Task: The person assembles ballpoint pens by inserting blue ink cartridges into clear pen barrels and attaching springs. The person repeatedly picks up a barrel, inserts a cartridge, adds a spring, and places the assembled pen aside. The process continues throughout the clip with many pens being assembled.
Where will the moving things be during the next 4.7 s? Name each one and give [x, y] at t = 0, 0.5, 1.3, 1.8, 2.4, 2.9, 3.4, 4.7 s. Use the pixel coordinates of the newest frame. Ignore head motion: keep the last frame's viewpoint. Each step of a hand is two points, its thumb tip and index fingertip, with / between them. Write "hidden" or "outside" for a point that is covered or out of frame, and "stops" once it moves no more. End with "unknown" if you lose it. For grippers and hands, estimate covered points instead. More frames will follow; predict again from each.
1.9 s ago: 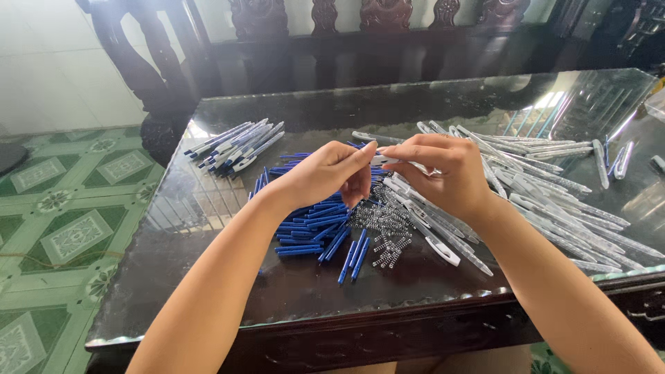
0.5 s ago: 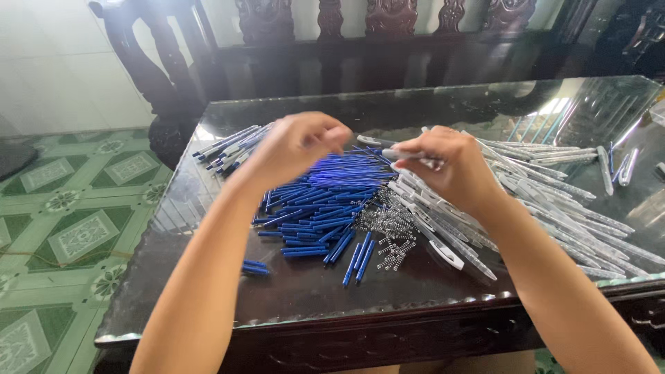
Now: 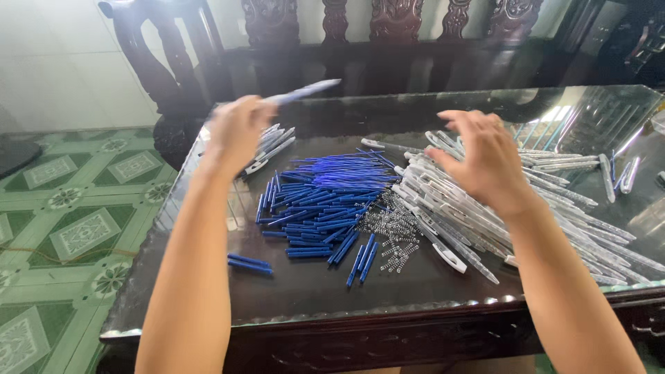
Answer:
clear pen with white clip: [296, 95] [241, 137] hidden hidden hidden hidden hidden hidden
clear pen barrel with white clip: hidden hidden [439, 137] [428, 165] [429, 165] [417, 157] [392, 163] [418, 154]
small metal spring: hidden hidden hidden hidden [377, 188] [381, 159] hidden hidden
left hand: [270, 111]/[270, 118] [238, 137]/[227, 145] [378, 223]/[378, 221] [384, 223]/[380, 220] [382, 193]/[384, 189] [379, 163]/[383, 154] [371, 137]/[369, 132] [365, 155]/[362, 149]
right hand: [431, 151]/[439, 119] [449, 172]/[455, 162] [474, 138]/[464, 146] [460, 151]/[460, 174] [460, 154]/[459, 176] [444, 154]/[444, 173] [403, 171]/[393, 181] [403, 162]/[404, 170]

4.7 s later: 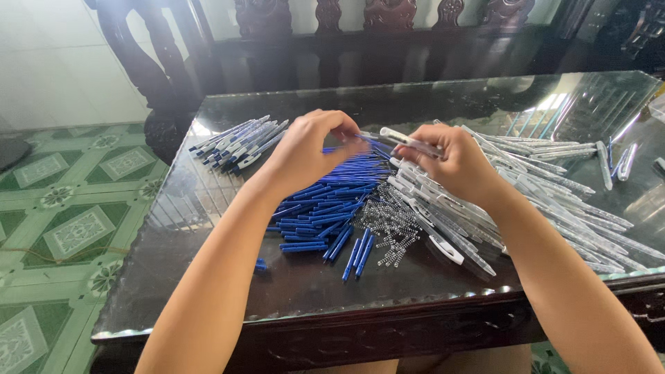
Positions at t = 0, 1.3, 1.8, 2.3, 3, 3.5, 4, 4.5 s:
clear pen barrel with white clip: [416, 144] [412, 157] [427, 132] [430, 132] [424, 139] [412, 154] [405, 151] [405, 153]
thin blue ink cartridge: hidden [374, 159] [365, 126] [367, 129] [369, 136] hidden hidden hidden
left hand: [361, 146]/[358, 141] [360, 172]/[367, 165] [332, 130]/[339, 132] [329, 132]/[339, 133] [333, 139]/[344, 140] [390, 153]/[391, 140] [350, 148]/[354, 144] [358, 150]/[355, 166]
right hand: [400, 153]/[401, 162] [401, 166]/[400, 171] [426, 132]/[425, 157] [428, 126]/[422, 136] [415, 142]/[414, 133] [380, 169]/[381, 162] [391, 158]/[392, 149] [392, 156]/[389, 148]

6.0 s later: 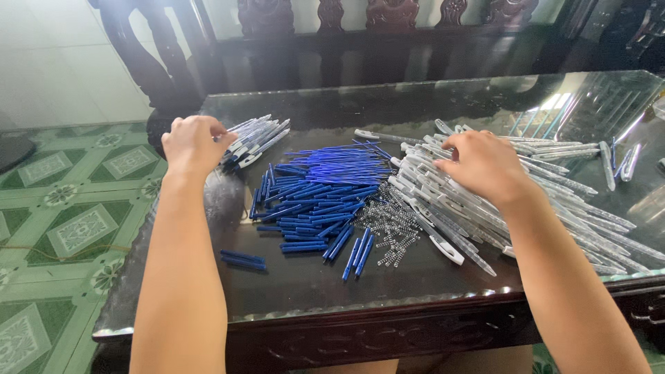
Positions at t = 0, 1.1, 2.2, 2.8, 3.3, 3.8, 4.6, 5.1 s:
clear pen barrel with white clip: hidden hidden [420, 168] [417, 167] [427, 152] [418, 166] [417, 156] [439, 137]
small metal spring: hidden [386, 176] [388, 167] [389, 172] [391, 163] [379, 142] hidden hidden
left hand: [230, 137]/[224, 134] [381, 178]/[385, 175] [384, 169]/[391, 164] [384, 172]/[393, 170] [384, 166]/[391, 162] [373, 145]/[379, 144] [388, 153]/[390, 135] [332, 171]/[329, 169]
right hand: [438, 165]/[444, 152] [422, 169]/[427, 163] [394, 184]/[393, 182] [391, 183]/[392, 180] [396, 164]/[400, 162] [391, 187]/[393, 178] [394, 164]/[386, 159] [417, 129]/[407, 137]

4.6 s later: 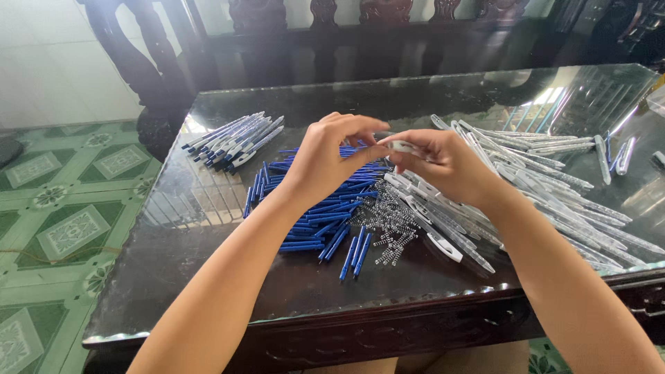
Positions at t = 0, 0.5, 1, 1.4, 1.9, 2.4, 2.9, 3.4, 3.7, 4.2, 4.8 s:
clear pen barrel with white clip: [414, 151] [436, 131] [415, 157] [422, 149] [421, 156] [424, 154] [423, 155] [438, 141] [439, 140] [438, 140] [408, 159]
thin blue ink cartridge: hidden hidden hidden [374, 158] [373, 164] [375, 162] [374, 160] [376, 141] [376, 142] [377, 143] [375, 149]
left hand: [384, 148]/[386, 130] [328, 168]/[324, 166] [360, 162]/[356, 161] [338, 195]/[333, 186] [337, 178]/[336, 176] [342, 176]/[344, 175] [360, 168]/[368, 162] [344, 153]/[351, 149] [341, 155]/[348, 152] [341, 153]/[347, 151] [363, 152]/[371, 148]
right hand: [390, 160]/[382, 154] [413, 124]/[403, 132] [391, 160]/[383, 156] [414, 156]/[411, 159] [406, 163]/[406, 167] [414, 160]/[409, 166] [404, 161]/[400, 161] [411, 151]/[406, 143] [416, 148]/[407, 145] [415, 147]/[408, 147] [386, 172]/[377, 147]

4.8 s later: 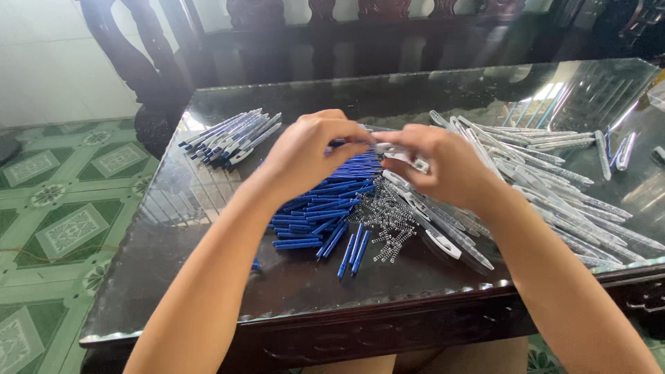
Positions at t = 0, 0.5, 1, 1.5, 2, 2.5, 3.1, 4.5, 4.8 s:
clear pen barrel with white clip: [407, 156] [405, 163] [409, 157] [406, 164] [403, 168] [397, 172] [405, 168] [347, 104] [224, 122]
blue pen plunger: hidden hidden [364, 146] [370, 158] hidden hidden [368, 162] hidden hidden
left hand: [362, 149]/[370, 145] [389, 153]/[390, 127] [353, 147]/[357, 150] [367, 153]/[358, 174] [371, 149]/[356, 188] [368, 152]/[355, 192] [360, 163]/[362, 168] [307, 99]/[309, 100] [212, 124]/[206, 121]
right hand: [385, 169]/[376, 144] [384, 167]/[381, 161] [393, 164]/[381, 159] [390, 169]/[394, 181] [384, 171]/[379, 172] [381, 174]/[380, 176] [395, 178]/[407, 188] [399, 156]/[398, 116] [434, 154]/[441, 135]

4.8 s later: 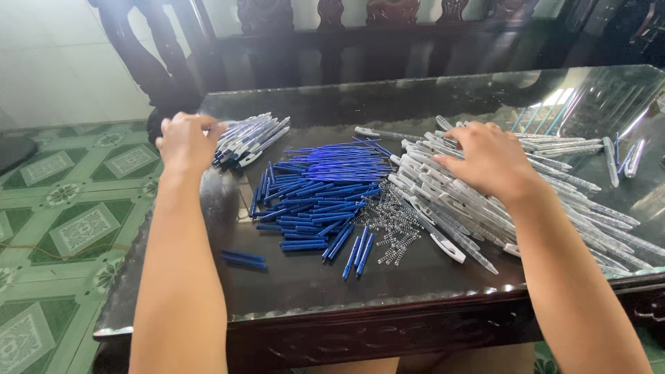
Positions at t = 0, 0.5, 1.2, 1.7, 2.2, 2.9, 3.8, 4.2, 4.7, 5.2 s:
clear pen barrel with white clip: hidden hidden hidden hidden [418, 156] [420, 155] [440, 141] [428, 158] [428, 168] [427, 167]
small metal spring: hidden hidden hidden [375, 183] [383, 150] hidden hidden hidden hidden hidden
left hand: [222, 128]/[216, 125] [252, 126]/[246, 121] [372, 195]/[369, 190] [367, 183]/[370, 183] [371, 152]/[383, 150] [380, 152]/[385, 133] [337, 148]/[332, 151] [371, 163]/[366, 159] [339, 194]/[338, 195] [343, 187]/[343, 183]
right hand: [439, 159]/[447, 140] [440, 167]/[439, 156] [442, 160]/[435, 162] [435, 162]/[437, 157] [402, 158]/[393, 150] [398, 157]/[387, 149] [407, 142]/[409, 140] [407, 159]/[398, 160] [407, 179]/[400, 176] [404, 180]/[396, 181]

